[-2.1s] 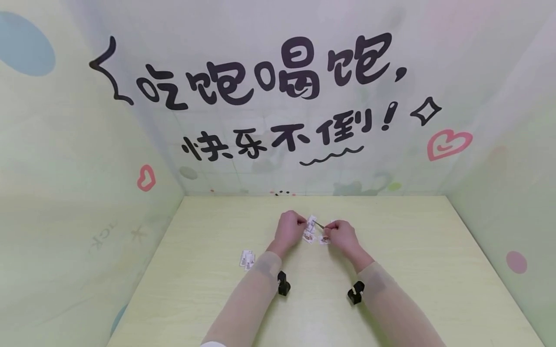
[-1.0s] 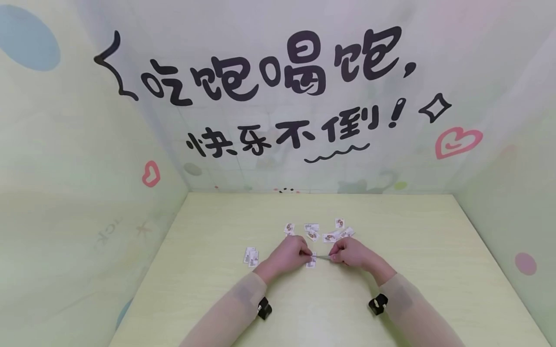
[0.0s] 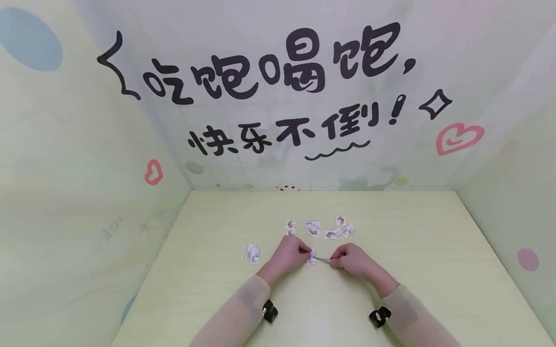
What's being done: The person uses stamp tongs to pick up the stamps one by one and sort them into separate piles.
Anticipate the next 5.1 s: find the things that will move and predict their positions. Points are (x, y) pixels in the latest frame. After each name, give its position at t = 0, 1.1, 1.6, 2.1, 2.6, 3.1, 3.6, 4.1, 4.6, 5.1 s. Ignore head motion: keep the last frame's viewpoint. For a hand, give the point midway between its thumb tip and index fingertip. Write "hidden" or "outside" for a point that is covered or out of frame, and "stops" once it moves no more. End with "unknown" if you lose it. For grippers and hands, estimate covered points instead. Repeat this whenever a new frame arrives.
metal stamp tongs: (324, 259) (318, 262) (301, 261) (282, 260) (276, 261) (272, 263) (271, 266) (280, 264) (307, 252) (333, 243)
white and purple postage stamp: (312, 256) (307, 257) (288, 257) (269, 256) (264, 258) (260, 259) stops
left hand: (302, 254) (298, 249) (277, 238) (255, 235) (249, 235) (243, 235) (243, 235) (248, 235) (267, 234) (288, 234)
right hand: (322, 263) (317, 264) (298, 265) (279, 263) (273, 264) (269, 267) (269, 269) (277, 267) (303, 256) (327, 247)

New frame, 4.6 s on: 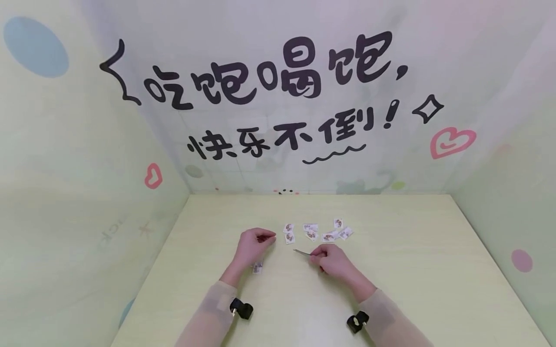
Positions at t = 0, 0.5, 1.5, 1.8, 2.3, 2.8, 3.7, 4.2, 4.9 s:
metal stamp tongs: (305, 254) (330, 245) (326, 231) (325, 230) (323, 231) (322, 231) (321, 230) (322, 220) (325, 262)
white and purple postage stamp: (311, 227) (311, 227) (311, 227) (311, 227) (311, 227) (312, 228) (312, 227) (310, 217) (312, 265)
left hand: (266, 236) (286, 236) (299, 227) (299, 227) (298, 228) (299, 227) (299, 227) (294, 216) (298, 256)
right hand: (301, 258) (325, 249) (321, 235) (319, 235) (318, 235) (318, 235) (317, 234) (317, 224) (325, 261)

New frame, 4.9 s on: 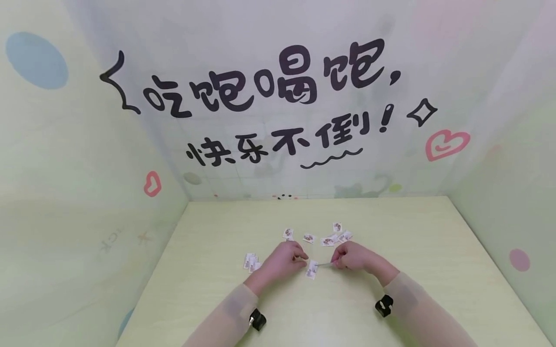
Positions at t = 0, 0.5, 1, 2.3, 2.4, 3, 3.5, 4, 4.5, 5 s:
metal stamp tongs: (325, 265) (327, 266) (327, 267) (318, 272) (315, 273) (289, 273) (269, 275) (263, 273) (270, 266) (286, 255)
white and purple postage stamp: (312, 269) (313, 269) (315, 268) (304, 267) (301, 267) (275, 270) (255, 277) stops
left hand: (298, 260) (304, 269) (304, 270) (291, 265) (288, 264) (266, 260) (242, 252) (238, 251) (242, 250) (258, 248)
right hand: (324, 265) (327, 267) (325, 270) (315, 274) (312, 274) (286, 275) (267, 278) (261, 275) (268, 271) (283, 259)

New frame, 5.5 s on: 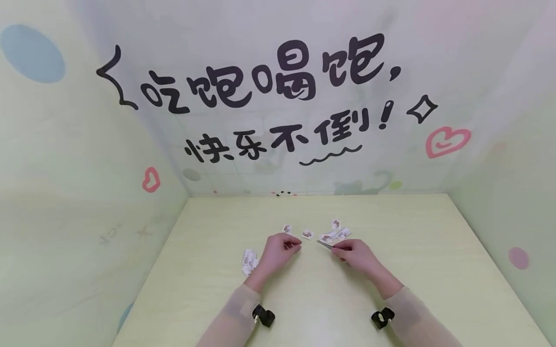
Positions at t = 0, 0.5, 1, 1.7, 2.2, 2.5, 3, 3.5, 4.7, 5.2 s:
metal stamp tongs: (328, 246) (352, 244) (358, 241) (356, 239) (356, 240) (356, 241) (356, 241) (356, 240) (332, 266) (329, 269)
white and purple postage stamp: (344, 233) (344, 233) (344, 233) (344, 233) (346, 232) (346, 233) (346, 232) (346, 233) (318, 264) (315, 268)
left hand: (292, 244) (316, 241) (332, 233) (334, 235) (334, 235) (334, 235) (334, 235) (333, 232) (305, 259) (303, 267)
right hand: (323, 249) (347, 249) (355, 246) (351, 244) (351, 245) (350, 246) (350, 246) (351, 246) (330, 268) (327, 271)

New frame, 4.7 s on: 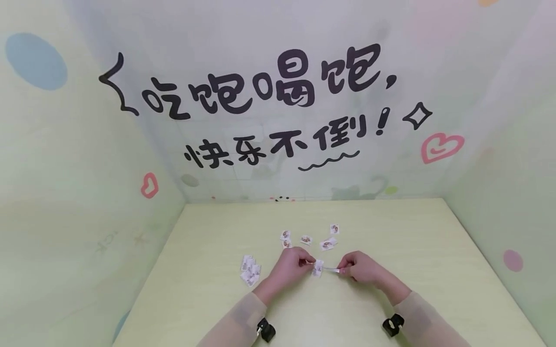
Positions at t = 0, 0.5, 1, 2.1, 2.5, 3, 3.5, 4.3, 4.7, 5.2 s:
metal stamp tongs: (332, 270) (329, 273) (328, 274) (327, 276) (319, 274) (298, 278) (273, 275) (253, 274) stops
white and purple postage stamp: (318, 268) (315, 272) (315, 272) (315, 271) (308, 268) (284, 273) (260, 271) (245, 272) stops
left hand: (305, 263) (303, 271) (305, 271) (304, 270) (294, 264) (262, 260) (232, 256) stops
right hand: (329, 272) (327, 275) (326, 276) (325, 278) (318, 277) (294, 280) (270, 278) (250, 277) stops

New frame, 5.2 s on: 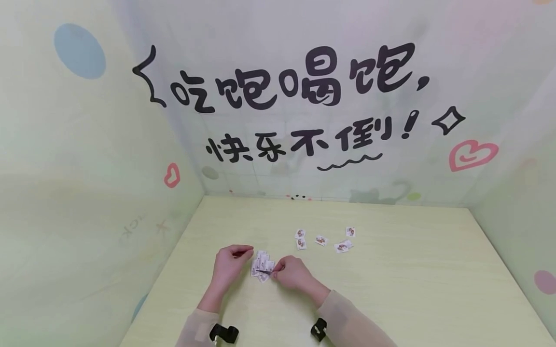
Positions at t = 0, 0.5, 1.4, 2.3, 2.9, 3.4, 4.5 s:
metal stamp tongs: (267, 272) (273, 275) (308, 266) (363, 253) (357, 252) stops
left hand: (244, 249) (248, 249) (278, 248) (334, 243) stops
right hand: (264, 275) (269, 276) (303, 268) (357, 257) (350, 256) stops

